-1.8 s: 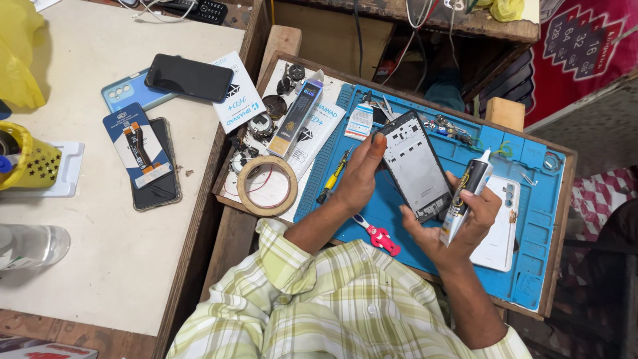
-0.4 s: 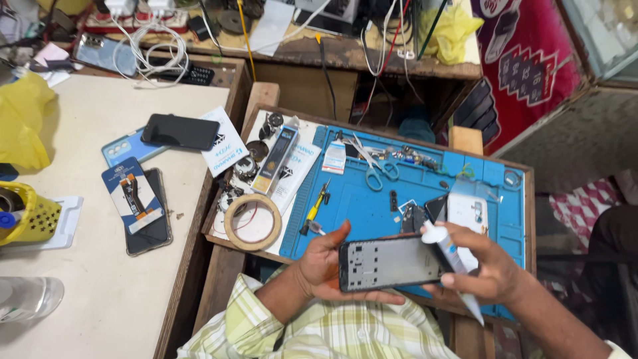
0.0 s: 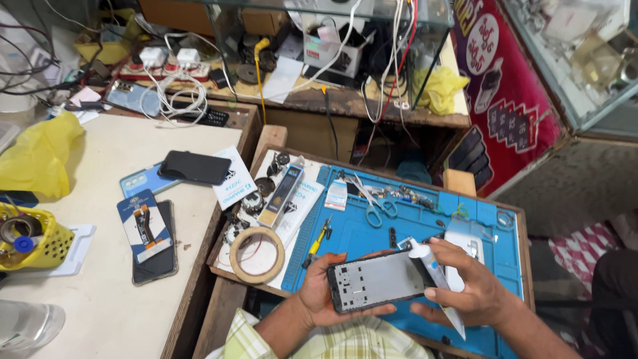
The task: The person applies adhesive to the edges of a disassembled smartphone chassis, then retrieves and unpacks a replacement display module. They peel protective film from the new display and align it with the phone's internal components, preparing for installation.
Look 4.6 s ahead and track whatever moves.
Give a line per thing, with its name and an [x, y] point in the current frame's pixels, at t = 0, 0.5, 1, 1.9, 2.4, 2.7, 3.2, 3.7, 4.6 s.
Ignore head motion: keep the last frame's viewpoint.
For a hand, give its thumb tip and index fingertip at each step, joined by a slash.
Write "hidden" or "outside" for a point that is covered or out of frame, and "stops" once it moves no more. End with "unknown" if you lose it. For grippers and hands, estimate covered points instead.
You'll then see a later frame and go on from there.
black phone chassis with silver inner plate: [381, 280] [357, 215] [360, 231] stops
black and silver glue tube: [440, 285] [395, 128] [385, 252] [375, 252] [375, 251] [376, 249] [381, 246] [381, 245] [397, 238]
left hand: [342, 249]/[393, 252] [318, 203]/[359, 202] [320, 214]/[361, 213] [316, 209]/[365, 214] stops
right hand: [416, 308]/[430, 289] [413, 137]/[393, 118] [381, 258]/[385, 238] [372, 255]/[373, 237] [371, 254]/[375, 236] [372, 252]/[376, 234] [377, 248]/[381, 229] [377, 248]/[382, 228] [393, 240]/[398, 222]

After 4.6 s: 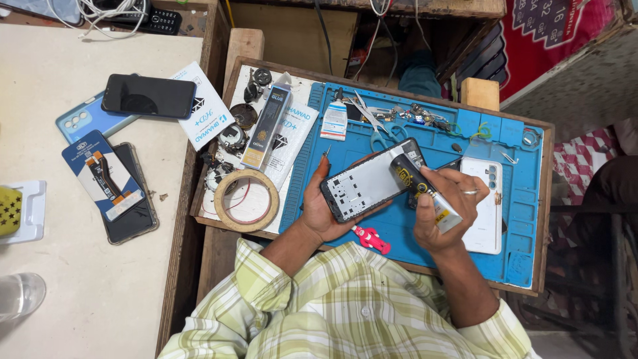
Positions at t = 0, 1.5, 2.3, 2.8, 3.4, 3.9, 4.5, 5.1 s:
black and silver glue tube: [424, 190] [441, 184] [399, 202] [380, 212] [369, 216] [366, 218] [370, 215] [526, 179]
left hand: [322, 153]/[379, 155] [322, 155]/[380, 156] [322, 156]/[378, 156] [324, 155]/[380, 157] [326, 154]/[381, 157] [333, 157]/[382, 157] [337, 161]/[381, 159] [320, 151]/[379, 152]
right hand: [419, 195]/[424, 170] [438, 188]/[445, 163] [396, 206]/[400, 181] [376, 217]/[378, 191] [366, 223]/[365, 198] [363, 224]/[363, 199] [369, 220]/[366, 195] [555, 207]/[528, 174]

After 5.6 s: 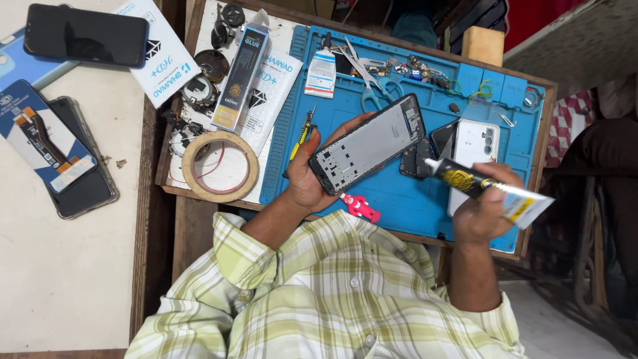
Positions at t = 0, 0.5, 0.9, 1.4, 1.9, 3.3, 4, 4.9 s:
black and silver glue tube: [488, 189] [436, 209] [394, 222] [387, 221] [385, 216] [399, 215] [419, 210] [421, 209]
left hand: [312, 126]/[371, 114] [320, 133]/[377, 120] [319, 132]/[377, 119] [320, 132]/[376, 119] [320, 132]/[378, 126] [320, 132]/[376, 124] stops
right hand: [497, 191]/[490, 170] [432, 210]/[426, 186] [391, 223]/[390, 202] [380, 220]/[377, 201] [380, 217]/[375, 195] [394, 211]/[390, 196] [411, 205]/[407, 186] [415, 205]/[411, 185]

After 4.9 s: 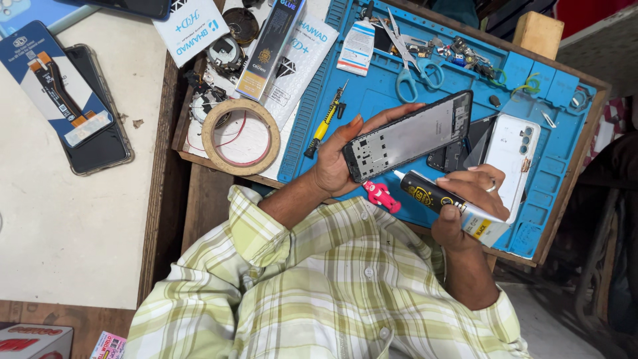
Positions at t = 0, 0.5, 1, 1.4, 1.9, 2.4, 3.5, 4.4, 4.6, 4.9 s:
black and silver glue tube: [452, 206] [457, 204] [468, 203] [484, 199] [501, 195] [517, 194] [524, 169] [508, 166] stops
right hand: [446, 202]/[442, 180] [449, 198]/[446, 179] [461, 196]/[458, 176] [477, 192]/[476, 173] [494, 188]/[495, 170] [510, 186]/[513, 167] [518, 171]/[533, 147] [492, 166]/[512, 139] stops

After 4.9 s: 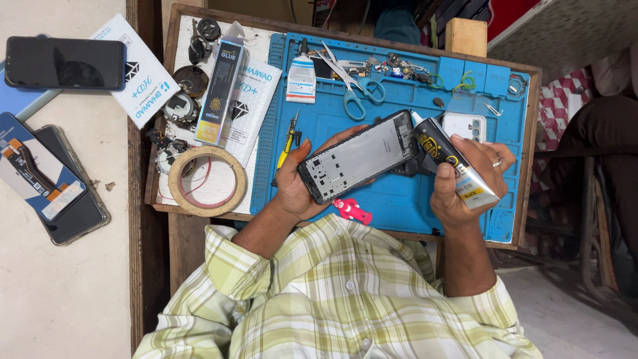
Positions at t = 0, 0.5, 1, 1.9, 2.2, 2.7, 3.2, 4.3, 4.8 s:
black and silver glue tube: [454, 163] [444, 163] [439, 166] [426, 170] [409, 179] [424, 170] [448, 162] [444, 170] [445, 174]
right hand: [440, 163]/[454, 138] [431, 166]/[445, 141] [427, 169]/[439, 144] [413, 173]/[423, 149] [396, 181]/[408, 159] [413, 172]/[426, 148] [437, 161]/[449, 139] [434, 165]/[445, 148] [433, 168]/[443, 153]

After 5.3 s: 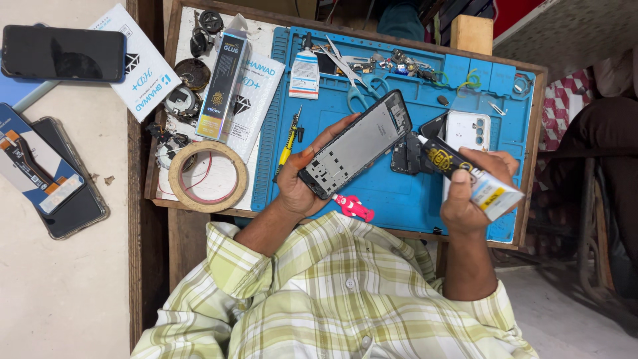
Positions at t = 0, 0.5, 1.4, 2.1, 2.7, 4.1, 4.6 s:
black phone chassis with silver inner plate: [356, 144] [357, 145] [365, 153] [367, 155] [367, 156] [361, 150] [363, 150]
black and silver glue tube: [469, 177] [462, 175] [373, 197] [365, 188] [365, 191] [374, 206] [375, 207]
left hand: [308, 150]/[356, 117] [308, 149]/[357, 118] [279, 121]/[372, 123] [282, 124]/[374, 126] [283, 125]/[375, 126] [278, 121]/[370, 119] [279, 120]/[370, 119]
right hand: [455, 169]/[463, 153] [452, 171]/[458, 154] [360, 201]/[364, 173] [354, 189]/[356, 164] [352, 193]/[353, 169] [362, 208]/[361, 184] [360, 208]/[359, 188]

